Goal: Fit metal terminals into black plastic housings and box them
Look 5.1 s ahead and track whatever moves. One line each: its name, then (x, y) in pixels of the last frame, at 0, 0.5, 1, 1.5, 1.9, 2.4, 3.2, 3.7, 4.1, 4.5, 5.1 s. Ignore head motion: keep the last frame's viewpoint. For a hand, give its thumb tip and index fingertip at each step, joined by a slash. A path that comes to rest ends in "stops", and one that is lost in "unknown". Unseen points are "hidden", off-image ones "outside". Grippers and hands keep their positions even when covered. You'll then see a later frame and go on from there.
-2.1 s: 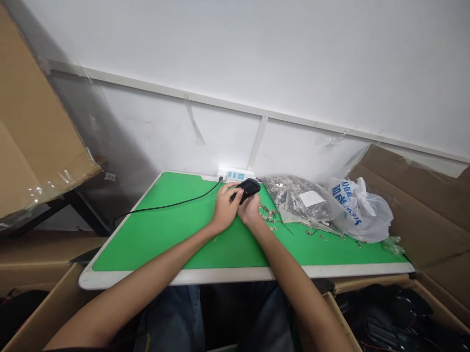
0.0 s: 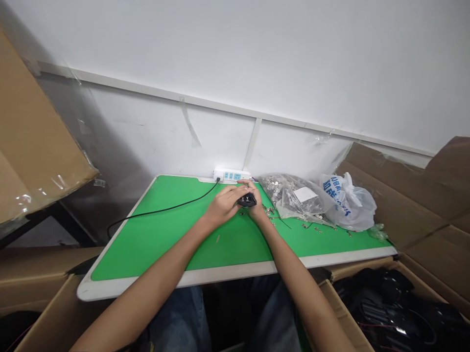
black plastic housing: (247, 199) (250, 196) (248, 196) (228, 177) (231, 179) (233, 179) (235, 178) (235, 176) (236, 177) (232, 177) (231, 175)
small metal terminal: hidden hidden hidden hidden hidden (254, 202) (242, 189) (237, 192) (236, 192) (241, 191) (237, 192)
left hand: (240, 201)/(251, 192) (242, 204)/(241, 184) (241, 195)/(242, 205) (231, 186)/(231, 188) (233, 188)/(231, 189) (235, 189)/(233, 189) (239, 193)/(236, 189) (239, 195)/(236, 188) (240, 196)/(237, 188) (237, 190)/(234, 188) (239, 194)/(235, 187)
right hand: (248, 187)/(239, 184) (257, 184)/(252, 178) (254, 187)/(257, 175) (263, 194)/(260, 191) (257, 205)/(257, 203) (253, 205)/(253, 204) (242, 189)/(244, 188) (234, 190)/(240, 192) (234, 189)/(241, 192) (240, 184)/(243, 191) (235, 191)/(238, 191)

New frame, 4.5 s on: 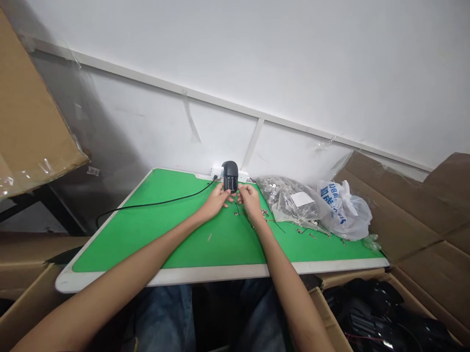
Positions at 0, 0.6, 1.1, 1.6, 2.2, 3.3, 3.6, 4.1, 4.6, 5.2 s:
black plastic housing: (230, 176) (229, 174) (224, 179) (221, 181) (221, 183) (226, 183) (225, 182) (225, 185) (225, 186) (221, 183)
left hand: (233, 190)/(231, 187) (235, 194)/(232, 186) (237, 196)/(231, 188) (240, 198)/(237, 194) (232, 194)/(229, 196) (224, 188)/(227, 194) (226, 184)/(232, 193) (227, 187)/(232, 195) (225, 187)/(231, 194) (223, 181)/(232, 193)
right hand: (237, 183)/(239, 191) (231, 190)/(235, 190) (232, 192)/(234, 191) (234, 192)/(235, 192) (237, 195)/(240, 187) (225, 200)/(224, 202) (229, 198)/(226, 195) (230, 199)/(226, 198) stops

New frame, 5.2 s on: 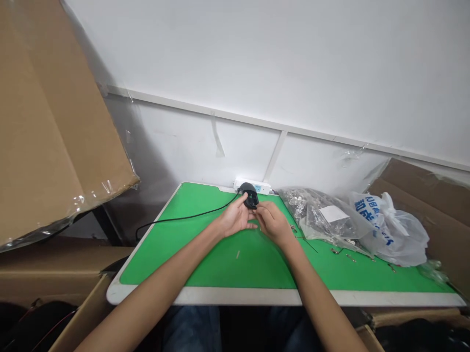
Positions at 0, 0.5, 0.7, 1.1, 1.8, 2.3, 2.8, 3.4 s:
black plastic housing: (249, 196) (238, 192) (241, 201) (241, 203) (242, 201) (241, 202) (231, 180) (226, 195)
left hand: (250, 194)/(260, 206) (262, 204)/(259, 195) (263, 208)/(263, 199) (265, 207)/(264, 198) (267, 210)/(261, 192) (264, 206)/(259, 194) (229, 179)/(243, 181) (216, 193)/(237, 188)
right hand: (257, 214)/(251, 214) (259, 210)/(263, 203) (261, 210)/(262, 204) (263, 210)/(261, 203) (261, 210)/(262, 204) (258, 209)/(260, 201) (266, 203)/(270, 197) (273, 201)/(276, 196)

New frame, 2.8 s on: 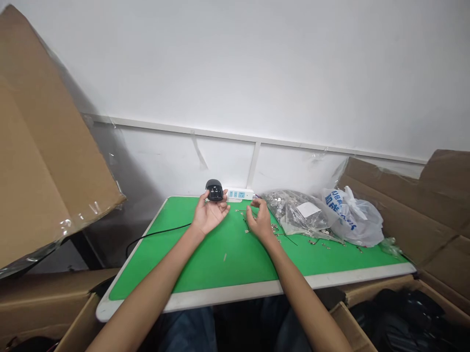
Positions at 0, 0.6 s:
black plastic housing: (214, 191) (209, 204)
left hand: (212, 190)/(225, 190) (200, 203)/(219, 197)

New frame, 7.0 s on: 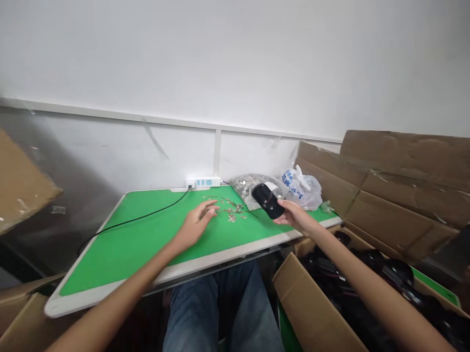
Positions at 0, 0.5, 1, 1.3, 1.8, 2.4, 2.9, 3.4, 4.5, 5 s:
black plastic housing: (268, 200) (208, 190) (204, 192) (201, 189) (207, 189) (212, 192) (214, 187) (211, 188) (215, 191) (213, 193)
metal terminal with red wire: hidden hidden (211, 210) (211, 210) (214, 189) (217, 190) (216, 190) (210, 194) (215, 196) (220, 200)
left hand: (214, 207)/(216, 202) (206, 191)/(207, 190) (203, 191)/(203, 189) (200, 191)/(201, 192) (209, 194)/(209, 193) (212, 193)/(212, 191) (209, 191)/(210, 185) (206, 193)/(209, 186) (211, 198)/(212, 190) (213, 197)/(212, 188)
right hand: (275, 201)/(274, 205) (217, 186)/(217, 180) (220, 218)/(218, 214) (218, 213)/(218, 215) (216, 192)/(212, 192) (217, 192)/(216, 195) (216, 191)/(217, 194) (212, 193)/(213, 201) (216, 199)/(213, 203) (216, 197)/(214, 201)

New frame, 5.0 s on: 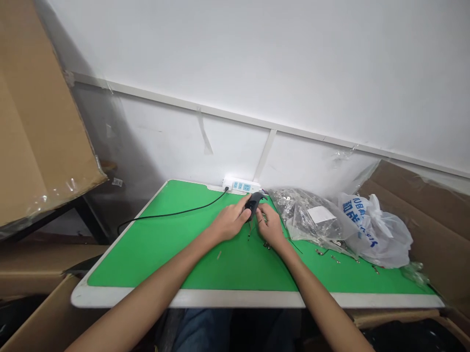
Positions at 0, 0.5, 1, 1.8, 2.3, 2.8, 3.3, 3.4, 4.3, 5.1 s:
black plastic housing: (253, 203) (258, 210) (256, 217) (256, 217) (256, 219) (258, 215) (256, 216) (255, 215) (244, 201) (245, 213)
metal terminal with red wire: (262, 217) (270, 227) (271, 224) (274, 220) (274, 222) (270, 201) (273, 213) (272, 212) (259, 208) hidden
left hand: (254, 211)/(253, 196) (255, 220)/(254, 201) (258, 233)/(264, 207) (257, 225)/(263, 210) (257, 228)/(265, 211) (261, 226)/(259, 203) (258, 230)/(259, 204) (257, 229)/(259, 204) (245, 203)/(249, 195) (248, 206)/(250, 207)

